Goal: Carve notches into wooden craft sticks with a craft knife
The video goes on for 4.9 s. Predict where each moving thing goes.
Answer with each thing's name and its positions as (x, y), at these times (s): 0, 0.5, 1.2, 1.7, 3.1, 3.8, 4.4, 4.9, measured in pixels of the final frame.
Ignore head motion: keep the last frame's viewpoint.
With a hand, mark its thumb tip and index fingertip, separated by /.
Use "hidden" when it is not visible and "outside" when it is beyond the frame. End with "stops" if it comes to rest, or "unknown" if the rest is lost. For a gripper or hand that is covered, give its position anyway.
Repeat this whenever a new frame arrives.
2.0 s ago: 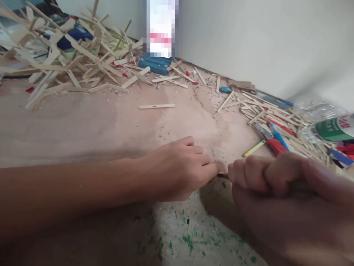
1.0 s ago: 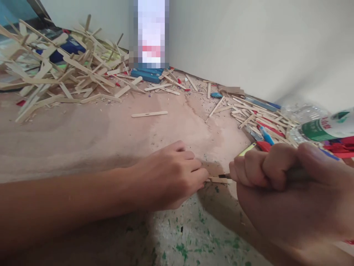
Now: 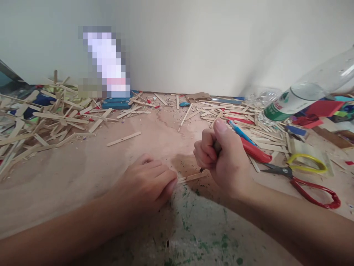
craft knife with grey-brown handle: (214, 151) (212, 149) (206, 152) (211, 152) (191, 174) (185, 173) (197, 169) (193, 171)
notched wooden craft stick: (187, 179) (186, 178) (186, 180) (186, 183) (181, 180) (180, 180) (181, 180) (183, 179)
right hand: (216, 113)/(219, 159) (217, 112)/(225, 159) (199, 123)/(217, 159) (205, 118)/(221, 156) (180, 137)/(209, 184) (184, 146)/(198, 185) (179, 148)/(191, 182) (195, 141)/(215, 187)

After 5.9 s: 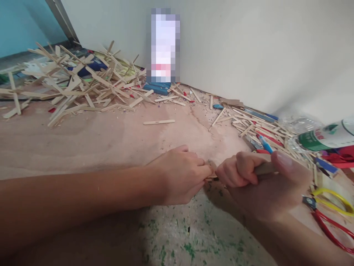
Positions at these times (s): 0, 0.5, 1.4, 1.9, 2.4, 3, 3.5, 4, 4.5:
craft knife with grey-brown handle: (252, 171) (272, 156) (286, 168) (269, 174) (266, 172) (260, 177) (261, 169) (256, 174) (238, 183)
left hand: (203, 179)/(197, 180) (207, 179)/(202, 183) (208, 180)/(200, 186) (208, 181)/(213, 188) (207, 183)/(206, 187) (204, 181)/(205, 186) (205, 182)/(204, 186) (203, 182)/(199, 180) (204, 182)/(207, 178)
right hand: (275, 149)/(261, 182) (293, 125)/(272, 176) (299, 136)/(280, 174) (284, 145)/(258, 184) (289, 142)/(262, 182) (275, 155)/(256, 187) (269, 148)/(256, 181) (273, 157)/(256, 192) (270, 179)/(238, 188)

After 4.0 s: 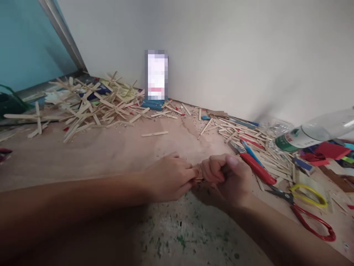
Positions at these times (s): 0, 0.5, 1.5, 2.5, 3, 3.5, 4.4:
craft knife with grey-brown handle: (221, 171) (215, 180) (231, 175) (231, 174) (230, 173) (229, 170) (216, 158)
notched wooden craft stick: (197, 180) (201, 181) (203, 181) (203, 181) (202, 180) (200, 182) (186, 200)
left hand: (193, 185)/(190, 184) (193, 185)/(196, 182) (193, 184)/(194, 183) (193, 185)/(192, 183) (193, 185)/(190, 185) (193, 179)/(190, 184) (176, 194)/(184, 204)
right hand: (227, 157)/(226, 186) (221, 171)/(205, 180) (227, 155)/(233, 183) (225, 155)/(230, 180) (226, 156)/(229, 181) (236, 147)/(237, 175) (233, 157)/(223, 154)

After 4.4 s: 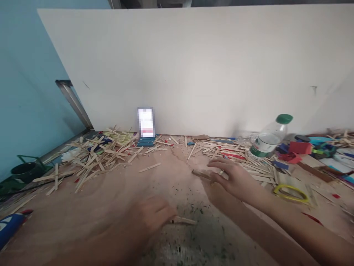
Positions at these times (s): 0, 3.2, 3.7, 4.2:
notched wooden craft stick: (181, 220) (145, 187) stops
right hand: (211, 171)/(206, 171) (233, 166)/(233, 159) (245, 176)/(245, 169) (232, 187)/(228, 191)

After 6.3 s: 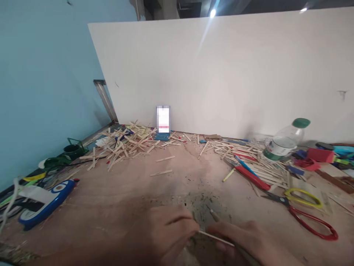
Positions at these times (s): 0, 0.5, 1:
plain wooden craft stick: (213, 237) (201, 242) hidden
left hand: (190, 233)/(200, 235) (173, 250)/(188, 247) (153, 218)/(154, 220)

